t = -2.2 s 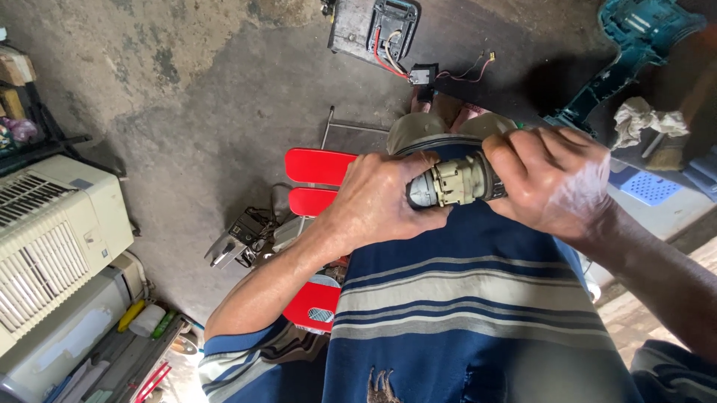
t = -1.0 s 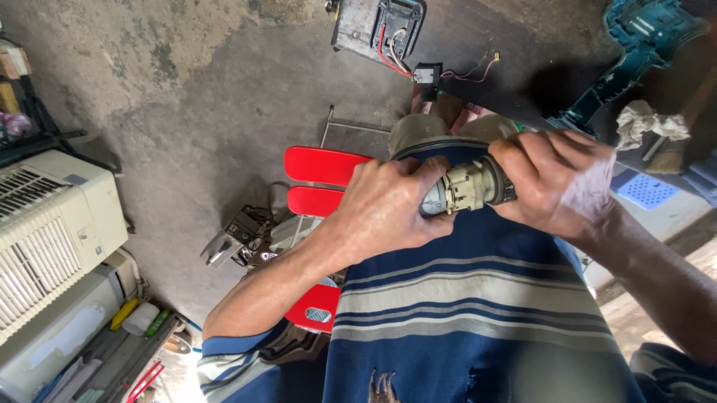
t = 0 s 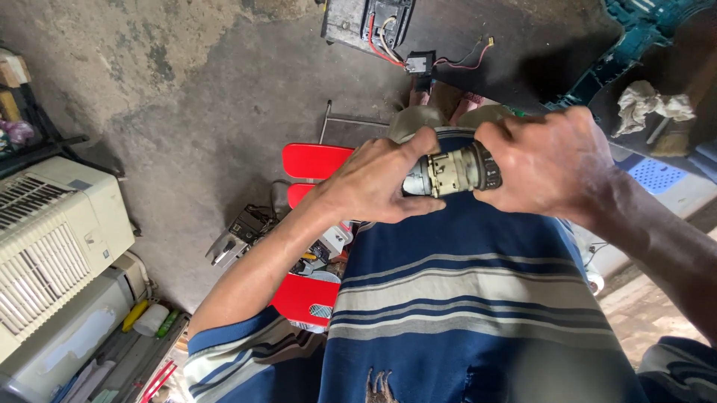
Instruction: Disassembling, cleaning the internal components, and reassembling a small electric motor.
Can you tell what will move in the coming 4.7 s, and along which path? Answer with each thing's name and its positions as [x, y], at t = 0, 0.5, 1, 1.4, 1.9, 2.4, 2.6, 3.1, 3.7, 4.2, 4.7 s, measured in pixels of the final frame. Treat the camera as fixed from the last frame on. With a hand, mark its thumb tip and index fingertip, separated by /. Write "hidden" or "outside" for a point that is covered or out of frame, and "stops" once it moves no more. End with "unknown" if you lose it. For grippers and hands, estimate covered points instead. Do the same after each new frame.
silver electric motor with cream mounting plate: [416, 179] [419, 176] [424, 181] [422, 181] [427, 183] [429, 183] [430, 183] [434, 182] [442, 179] [448, 179] [437, 177]
left hand: [432, 204]/[425, 159] [440, 198]/[438, 155] [442, 201]/[441, 161] [431, 196]/[424, 171] [430, 196]/[428, 163] [425, 187]/[426, 156] [423, 180]/[426, 148] [427, 178]/[427, 151] [422, 166]/[420, 151] [423, 170]/[423, 162] [427, 182]/[429, 158]
right hand: [480, 171]/[504, 138] [463, 173]/[493, 134] [471, 180]/[469, 133] [475, 158]/[475, 139] [473, 160]/[468, 136] [474, 154]/[465, 133] [474, 155]/[464, 130] [459, 161]/[459, 129] [470, 169]/[471, 141] [473, 175]/[479, 145] [478, 180]/[477, 136]

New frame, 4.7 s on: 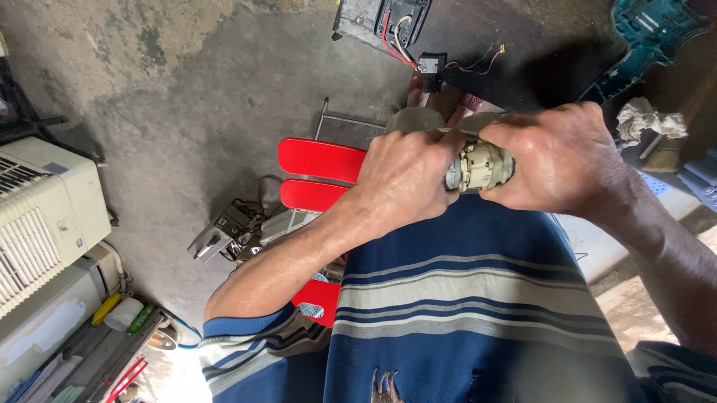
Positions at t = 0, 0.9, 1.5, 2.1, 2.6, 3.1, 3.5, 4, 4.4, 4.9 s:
silver electric motor with cream mounting plate: [454, 175] [459, 176] [468, 176] [456, 182] [463, 186] [464, 186] [460, 183] [459, 186] [464, 188] [454, 180]
left hand: [443, 179]/[447, 155] [451, 163]/[449, 143] [447, 159]/[444, 155] [463, 201]/[453, 154] [465, 189]/[458, 147] [459, 178]/[460, 144] [460, 193]/[453, 152] [460, 193]/[449, 158] [450, 200]/[439, 185] [447, 198]/[440, 172]
right hand: [490, 182]/[492, 137] [491, 184]/[496, 148] [495, 183]/[496, 153] [457, 194]/[489, 136] [478, 169]/[485, 133] [479, 164]/[486, 132] [476, 162]/[485, 131] [478, 171]/[484, 149] [478, 187]/[492, 174] [483, 178]/[487, 158]

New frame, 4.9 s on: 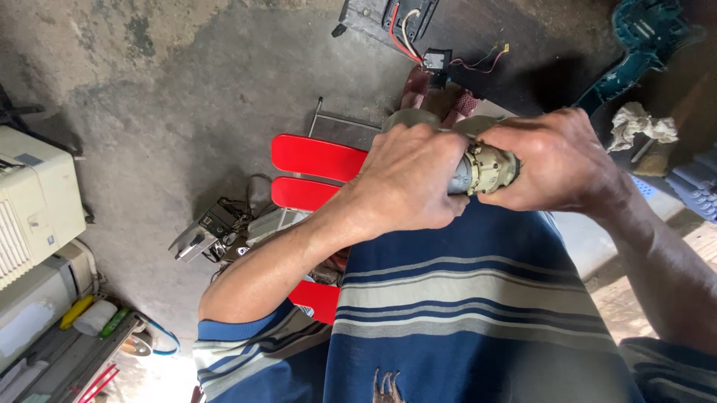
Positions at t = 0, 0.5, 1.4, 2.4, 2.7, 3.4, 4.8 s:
silver electric motor with cream mounting plate: [459, 177] [464, 175] [467, 178] [467, 180] [464, 177] [452, 184] [433, 196]
beige drill gearbox with black chuck: [496, 168] [497, 161] [501, 162] [498, 163] [496, 162] [483, 174] [482, 188]
left hand: [452, 194]/[445, 168] [446, 184]/[454, 150] [464, 185]/[468, 141] [471, 193]/[467, 156] [471, 193]/[465, 162] [460, 200]/[447, 171] [434, 207]/[446, 171]
right hand: [485, 176]/[491, 157] [470, 160]/[492, 134] [485, 126]/[512, 119] [508, 119]/[513, 124] [497, 129]/[509, 121] [502, 149]/[501, 134] [501, 195]/[510, 158]

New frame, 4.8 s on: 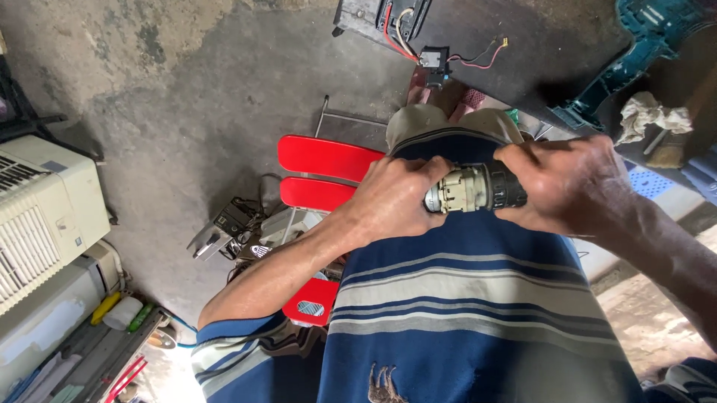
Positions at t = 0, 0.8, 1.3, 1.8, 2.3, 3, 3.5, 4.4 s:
silver electric motor with cream mounting plate: [432, 197] [432, 193] [433, 195] [429, 192] [428, 183] [430, 184] [433, 182] [454, 180]
beige drill gearbox with black chuck: [484, 187] [482, 184] [483, 185] [479, 184] [478, 168] [472, 171] [473, 169] [492, 151]
left hand: [434, 208]/[444, 172] [433, 197]/[432, 170] [431, 199]/[429, 171] [427, 198]/[427, 174] [437, 198]/[427, 166] [441, 199]/[431, 166] [432, 189]/[433, 155] [467, 211]/[453, 147]
right hand: [504, 194]/[512, 156] [506, 181]/[509, 145] [500, 180]/[512, 148] [502, 175]/[507, 148] [517, 150]/[507, 124] [486, 143]/[496, 129] [503, 143]/[502, 129] [498, 135]/[505, 119]

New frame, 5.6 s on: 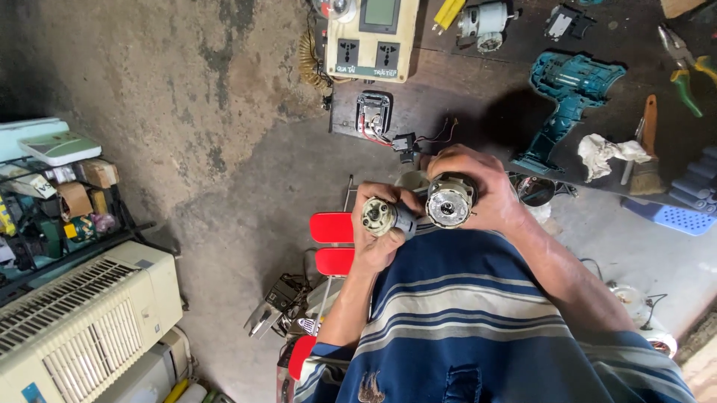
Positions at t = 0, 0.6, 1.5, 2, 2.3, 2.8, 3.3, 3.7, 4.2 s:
silver electric motor with cream mounting plate: [385, 217] [393, 222] [397, 227] [388, 220] [384, 217] [386, 217] [386, 218] [388, 220] [391, 227]
beige drill gearbox with black chuck: [450, 201] [448, 203] [448, 207] [433, 200] [414, 193] [414, 189] [414, 190] [415, 188] [420, 196]
left hand: [399, 233]/[389, 200] [431, 231]/[409, 211] [442, 231]/[416, 193] [435, 219]/[411, 182] [424, 209]/[399, 176] [424, 211]/[396, 174] [425, 211]/[396, 176] [421, 204]/[392, 177] [425, 213]/[395, 184]
right hand: [432, 213]/[433, 178] [434, 205]/[428, 176] [428, 233]/[425, 196] [417, 232]/[405, 172] [413, 212]/[427, 183] [415, 200]/[416, 185] [414, 203]/[421, 189] [415, 202]/[419, 196] [427, 209]/[455, 185]

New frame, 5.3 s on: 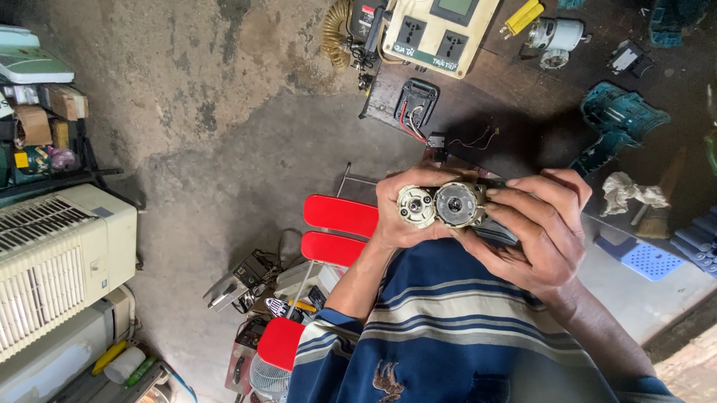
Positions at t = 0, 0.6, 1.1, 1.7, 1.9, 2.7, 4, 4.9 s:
silver electric motor with cream mounting plate: [416, 206] [411, 207] [416, 212] [416, 217] [415, 217] [424, 214] [536, 116] [584, 148]
beige drill gearbox with black chuck: [459, 204] [453, 215] [463, 212] [463, 214] [463, 213] [467, 205] [587, 266] [539, 230]
left hand: [460, 235]/[454, 181] [452, 239]/[452, 192] [462, 234]/[456, 189] [461, 232]/[454, 193] [461, 230]/[452, 194] [469, 224]/[456, 188] [498, 117]/[569, 91] [529, 217]/[536, 204]
right hand: [459, 224]/[487, 209] [458, 231]/[478, 224] [468, 220]/[491, 216] [466, 220]/[492, 217] [468, 219]/[491, 216] [449, 216]/[488, 182] [561, 250]/[601, 240] [571, 215]/[567, 213]

